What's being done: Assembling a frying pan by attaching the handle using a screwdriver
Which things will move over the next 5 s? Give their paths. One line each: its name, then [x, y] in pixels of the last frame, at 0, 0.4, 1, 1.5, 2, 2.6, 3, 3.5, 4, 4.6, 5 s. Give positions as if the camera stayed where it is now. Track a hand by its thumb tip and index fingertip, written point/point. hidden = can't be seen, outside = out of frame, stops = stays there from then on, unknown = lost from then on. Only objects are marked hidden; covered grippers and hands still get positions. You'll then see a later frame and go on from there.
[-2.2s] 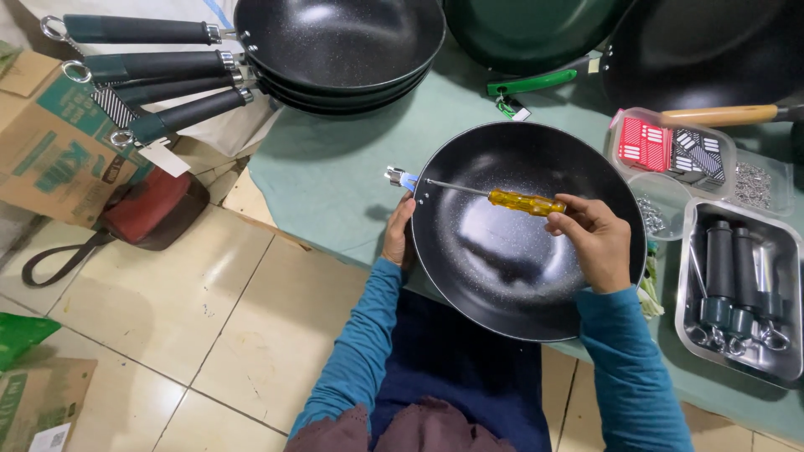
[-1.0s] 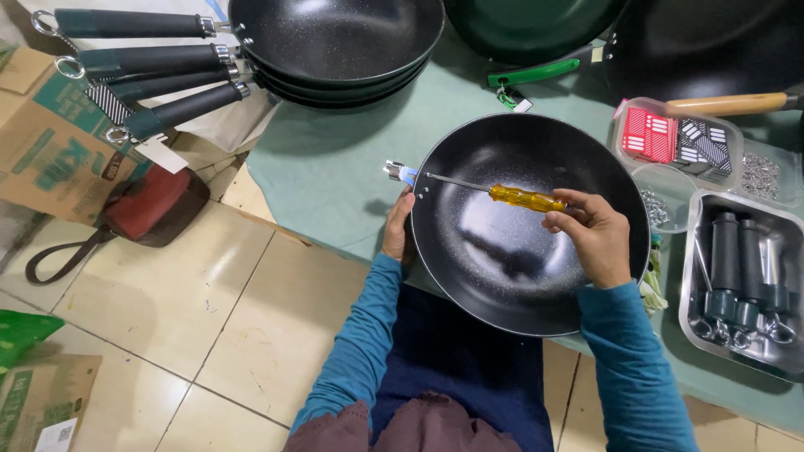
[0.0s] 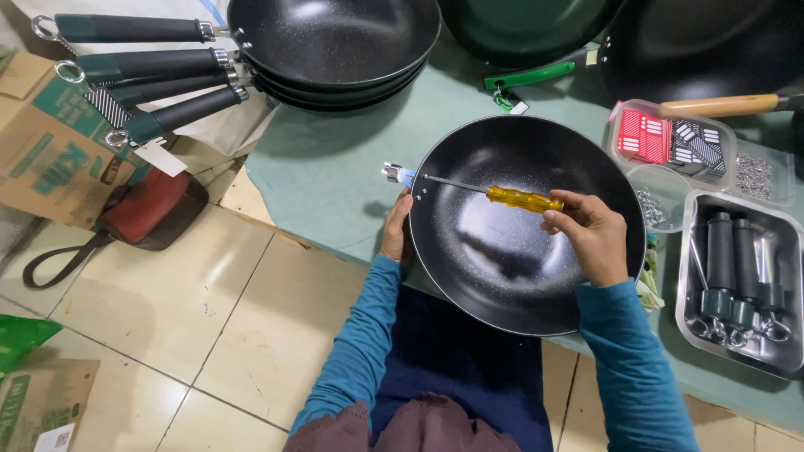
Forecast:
yellow-handled screwdriver: [498, 195] [497, 195] [506, 205] [497, 207] [496, 206] [496, 206] [497, 205] [497, 206] [497, 207] [497, 210] [493, 213]
left hand: [408, 196]/[415, 181] [408, 195]/[414, 179] [403, 190]/[420, 178] [400, 197]/[416, 191] [402, 199]/[415, 192] [406, 196]/[420, 196] [405, 196]/[420, 200] [408, 195]/[422, 197] [406, 197]/[418, 191] [400, 197]/[409, 188] [401, 199]/[408, 191]
right hand: [545, 215]/[555, 194] [545, 215]/[554, 194] [556, 222]/[563, 203] [548, 225]/[554, 206] [547, 224]/[553, 206] [546, 223]/[553, 203] [558, 211]/[554, 201] [549, 221]/[552, 204] [549, 223]/[551, 208] stops

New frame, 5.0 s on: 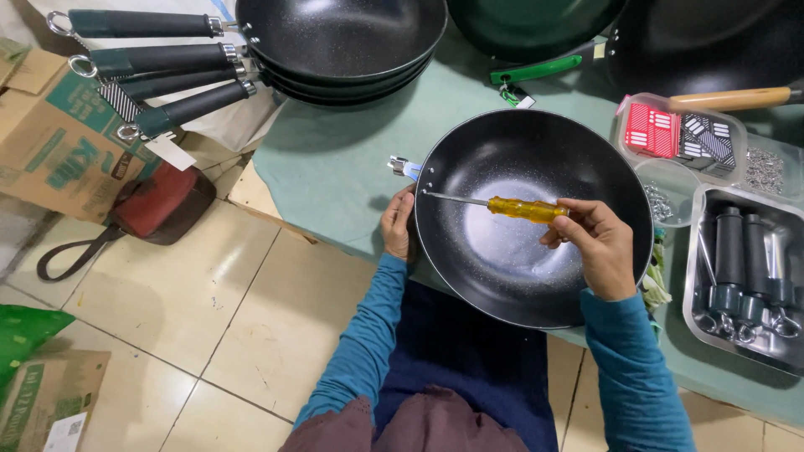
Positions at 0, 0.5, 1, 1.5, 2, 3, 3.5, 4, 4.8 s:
yellow-handled screwdriver: [499, 206] [498, 205] [498, 205] [497, 202] [497, 206] [561, 204] [682, 246] [694, 300] [672, 286]
black frying pan with bare handle bracket: [534, 218] [534, 219] [533, 218] [533, 217] [533, 218] [555, 212] stops
left hand: [406, 193]/[413, 184] [405, 193]/[413, 184] [405, 194]/[412, 185] [405, 194]/[413, 186] [406, 194]/[413, 185] [480, 195]/[485, 180] [668, 240]/[656, 213] [695, 299]/[688, 272] [676, 314]/[668, 287]
right hand: [558, 221]/[561, 203] [559, 220]/[561, 203] [558, 219]/[559, 202] [556, 208]/[557, 197] [550, 214]/[553, 205] [604, 236]/[616, 223] [721, 300]/[733, 299] [698, 343]/[717, 349] [650, 314]/[675, 315]

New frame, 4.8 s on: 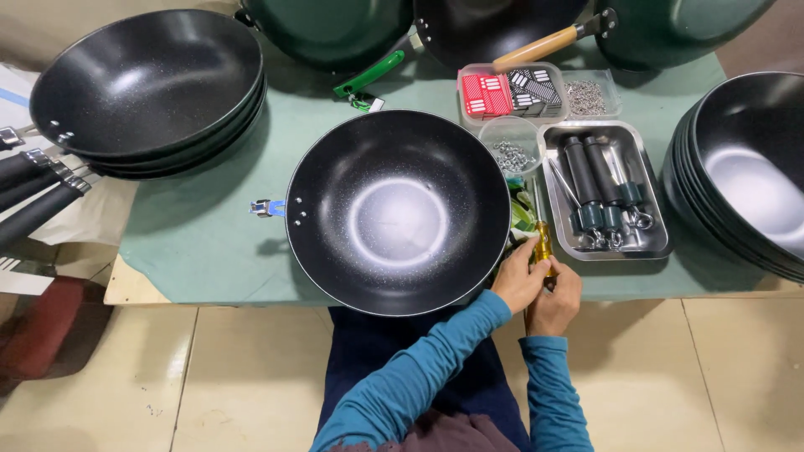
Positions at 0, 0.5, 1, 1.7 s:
left hand: [548, 259]/[539, 236] [538, 279]/[543, 264] [496, 277]/[507, 257] [486, 284]/[493, 268]
right hand: [536, 264]/[553, 258] [545, 237]/[550, 227] [511, 185]/[514, 175] [513, 212]/[518, 203]

